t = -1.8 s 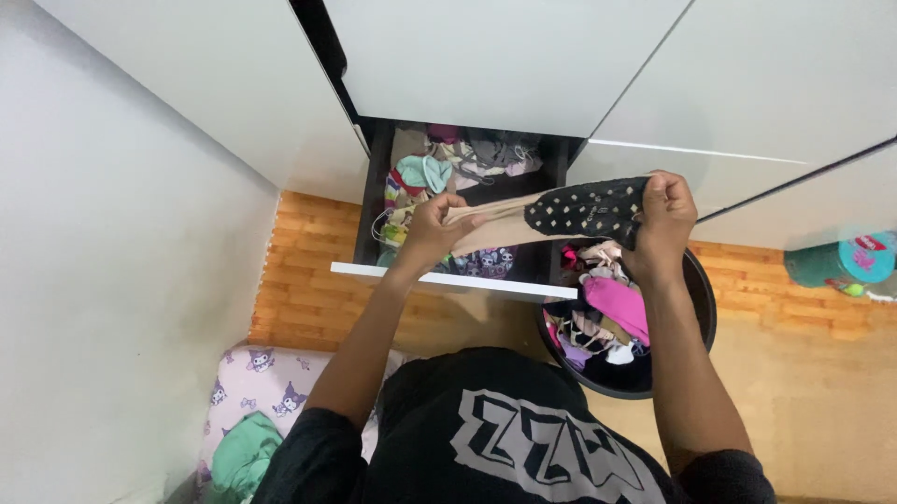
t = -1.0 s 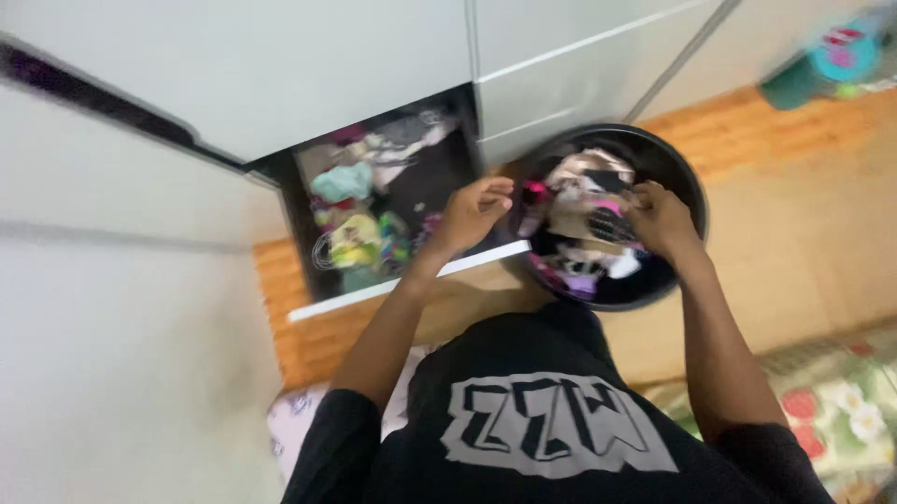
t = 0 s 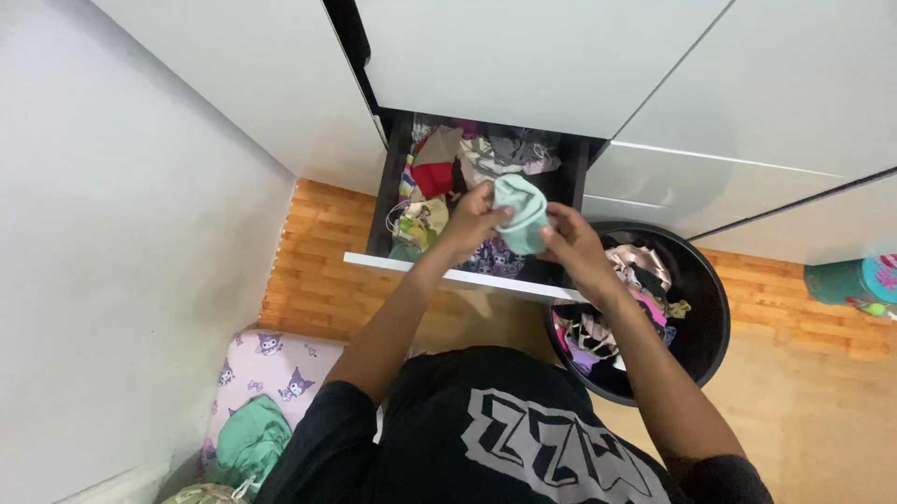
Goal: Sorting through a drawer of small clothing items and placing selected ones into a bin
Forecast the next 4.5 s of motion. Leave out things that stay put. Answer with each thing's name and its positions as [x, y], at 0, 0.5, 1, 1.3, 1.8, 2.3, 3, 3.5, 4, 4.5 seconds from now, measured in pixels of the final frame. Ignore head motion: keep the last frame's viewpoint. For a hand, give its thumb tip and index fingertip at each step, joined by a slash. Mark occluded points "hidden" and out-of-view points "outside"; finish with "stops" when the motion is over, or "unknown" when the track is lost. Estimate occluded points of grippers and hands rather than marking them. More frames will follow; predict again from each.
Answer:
mint green sock: [520, 213] [541, 234] [526, 232] [550, 232] [527, 230] [521, 224] [566, 234] [564, 231] [611, 262] [643, 337]
left hand: [513, 208]/[513, 193] [504, 206]/[519, 215] [478, 222]/[467, 224] [516, 243]/[515, 248] [481, 209]/[473, 198] [473, 209]/[467, 213] [512, 239]/[523, 236] [510, 230]/[513, 217] [590, 259]/[590, 245] [569, 241]/[569, 226]
right hand: [545, 225]/[543, 210] [550, 233]/[544, 231] [559, 221]/[557, 222] [570, 211]/[568, 212] [545, 264]/[565, 249] [556, 256]/[571, 259] [606, 211]/[598, 215] [602, 217]/[600, 217] [638, 261]/[636, 245] [650, 317]/[669, 293]

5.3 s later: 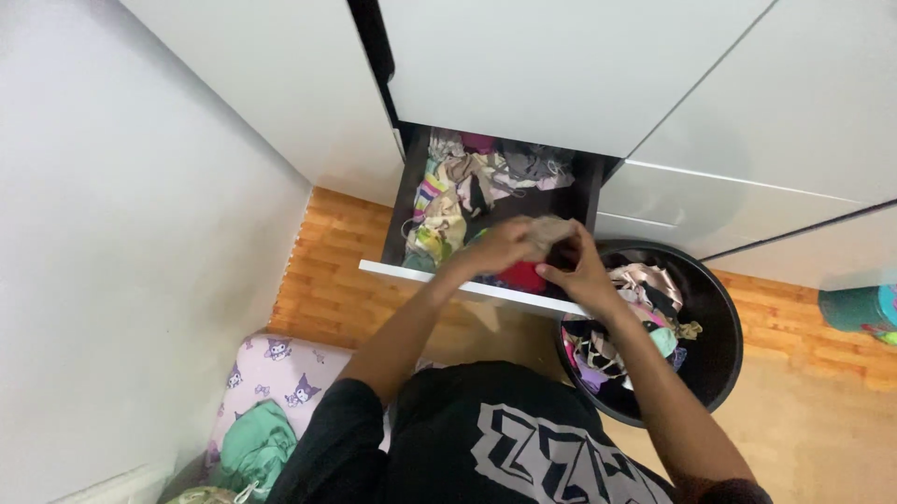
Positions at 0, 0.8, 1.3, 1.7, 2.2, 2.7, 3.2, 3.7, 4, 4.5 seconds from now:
red and tan sock: [537, 255] [588, 249] [641, 312] [650, 336] stops
rolled magenta cloth: [479, 143] [479, 143] [479, 143] [479, 143] [479, 143] [479, 143] [479, 143] [492, 190] [500, 217] [513, 262]
left hand: [537, 249]/[542, 233] [572, 258]/[567, 230] [636, 305]/[650, 279] [583, 280]/[589, 268] [492, 229]/[496, 215] [481, 225]/[479, 193] [473, 190]/[468, 161] [462, 163]/[459, 152] [469, 165]/[466, 156] [490, 270]/[501, 248]
right hand: [540, 267]/[571, 221] [621, 246]/[621, 222] [699, 322]/[727, 307] [629, 294]/[637, 277] [500, 258]/[501, 208] [493, 242]/[490, 185] [474, 209]/[473, 159] [459, 183]/[462, 162] [469, 187]/[473, 170] [511, 281]/[502, 251]

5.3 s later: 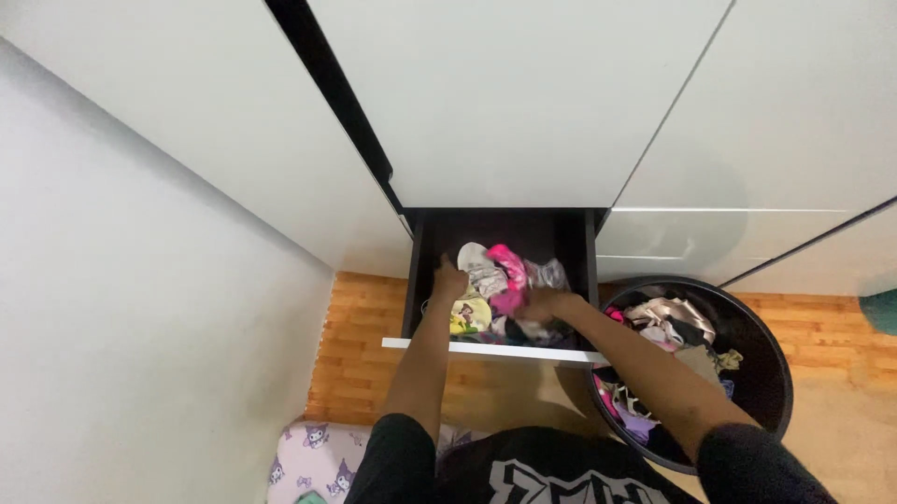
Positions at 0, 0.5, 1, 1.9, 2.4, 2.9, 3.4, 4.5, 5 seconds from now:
white round pad: [471, 258] [471, 258] [581, 299] [651, 371] [653, 384] stops
rolled magenta cloth: [509, 298] [507, 295] [544, 327] [544, 327] [500, 316] [497, 289] [516, 313] [599, 316] [650, 331]
left hand: [462, 269]/[449, 252] [470, 257]/[469, 257] [569, 320]/[570, 311] [583, 334]/[586, 320] [470, 333]/[469, 302] [481, 283]/[475, 277] [517, 333]/[510, 293] [583, 321]/[578, 299] [645, 346]/[649, 326]
right hand: [510, 315]/[526, 302] [513, 318]/[524, 295] [579, 299]/[568, 297] [645, 384]/[657, 371] [508, 327]/[507, 296] [504, 307]/[500, 271] [519, 325]/[521, 291] [586, 345]/[611, 314] [664, 356]/[684, 332]

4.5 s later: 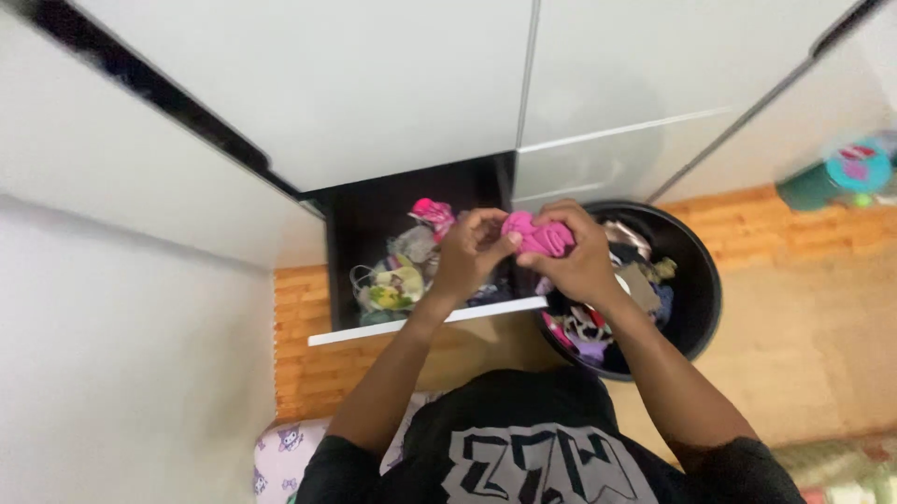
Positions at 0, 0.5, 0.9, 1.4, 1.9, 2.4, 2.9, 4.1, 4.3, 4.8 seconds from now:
rolled magenta cloth: [540, 235] [599, 243] [584, 229] stops
yellow cartoon face mask: [395, 288] [395, 288] [395, 288] [398, 280] [367, 253] [430, 230] [554, 241] [573, 281] stops
khaki sock: hidden hidden hidden hidden hidden hidden hidden [420, 264] [420, 231] [437, 221]
pale peach sock: hidden hidden hidden hidden hidden hidden hidden [389, 289] [380, 282] [370, 303]
multicolored striped sock: [403, 257] [403, 257] [403, 257] [403, 257] [403, 257] [403, 257] [403, 257] hidden hidden [379, 234]
left hand: [516, 239]/[509, 220] [586, 254]/[588, 234] [457, 252]/[455, 247] [402, 275]/[408, 261] [380, 222]/[376, 218] [414, 221]/[419, 221] [520, 248]/[514, 245] [417, 259]/[421, 243] [410, 239]/[413, 221] [405, 254]/[413, 231]
right hand: [520, 259]/[539, 224] [606, 259]/[620, 232] [581, 266]/[577, 252] [447, 273]/[436, 261] [413, 278]/[394, 244] [473, 210]/[475, 201] [570, 246]/[562, 233] [422, 277]/[410, 234] [425, 237]/[422, 211] [462, 178]/[449, 191]

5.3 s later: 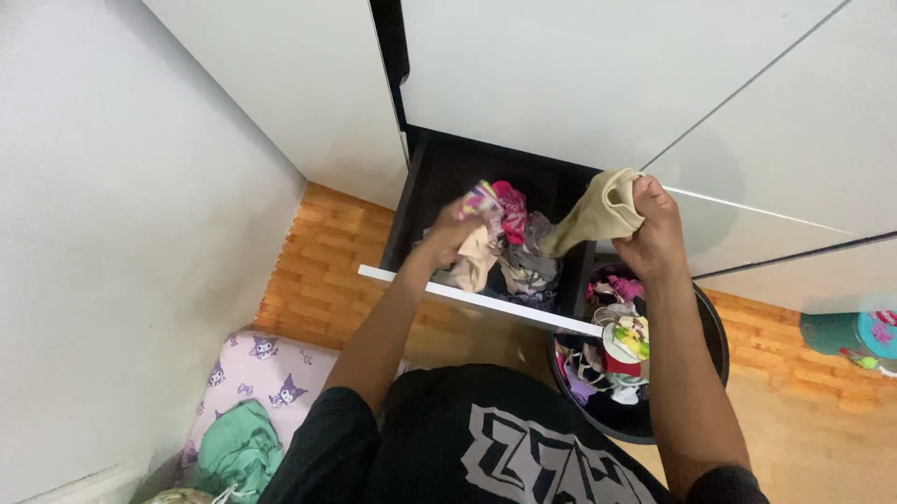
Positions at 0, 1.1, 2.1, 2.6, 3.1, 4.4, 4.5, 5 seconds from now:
khaki sock: [600, 210] [517, 222] [620, 194] [652, 229] [653, 336] [625, 360] stops
pale peach sock: [474, 260] [532, 261] [532, 261] [532, 261] [532, 261] [532, 261] [532, 261] [533, 253]
multicolored striped sock: [481, 202] [496, 204] [508, 200] [514, 218] [517, 244] [521, 243] [518, 239] [502, 228]
left hand: [494, 225]/[493, 210] [502, 224]/[502, 202] [519, 215]/[515, 204] [521, 240]/[518, 228] [522, 260]/[515, 228] [531, 257]/[524, 241] [528, 252]/[524, 240] [519, 238]/[520, 231]
right hand: [639, 190]/[635, 201] [497, 233]/[511, 204] [637, 167]/[630, 173] [673, 206]/[671, 183] [697, 336]/[697, 332] unknown

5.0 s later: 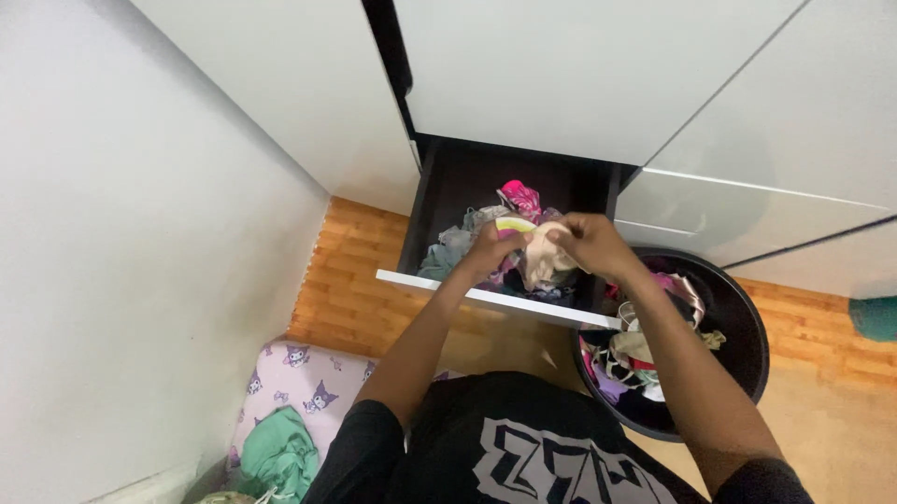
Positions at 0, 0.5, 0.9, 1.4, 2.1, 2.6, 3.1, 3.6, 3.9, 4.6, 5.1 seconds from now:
pale peach sock: [547, 253] [590, 220] [600, 254] [627, 267] [673, 347] [651, 337] stops
multicolored striped sock: [513, 231] [524, 235] [513, 219] [562, 218] [658, 305] [632, 272] [531, 222] [537, 225] [561, 223] [697, 323] [692, 336]
left hand: [531, 240]/[532, 232] [550, 247]/[547, 234] [538, 232]/[537, 225] [590, 229]/[582, 231] [688, 316]/[681, 304] [652, 245]/[666, 224] [508, 200]/[503, 184] [501, 218]/[501, 214] [517, 201]/[520, 212] [653, 304]/[644, 302] [607, 269]/[608, 264]
right hand: [550, 233]/[551, 234] [640, 180]/[634, 167] [663, 256]/[659, 248] [703, 320]/[705, 286] [731, 361]/[733, 363] [624, 298]/[624, 264] [552, 240]/[547, 244] [581, 212]/[574, 223] [603, 227]/[597, 220] [752, 326]/[738, 332] [642, 300]/[646, 291]

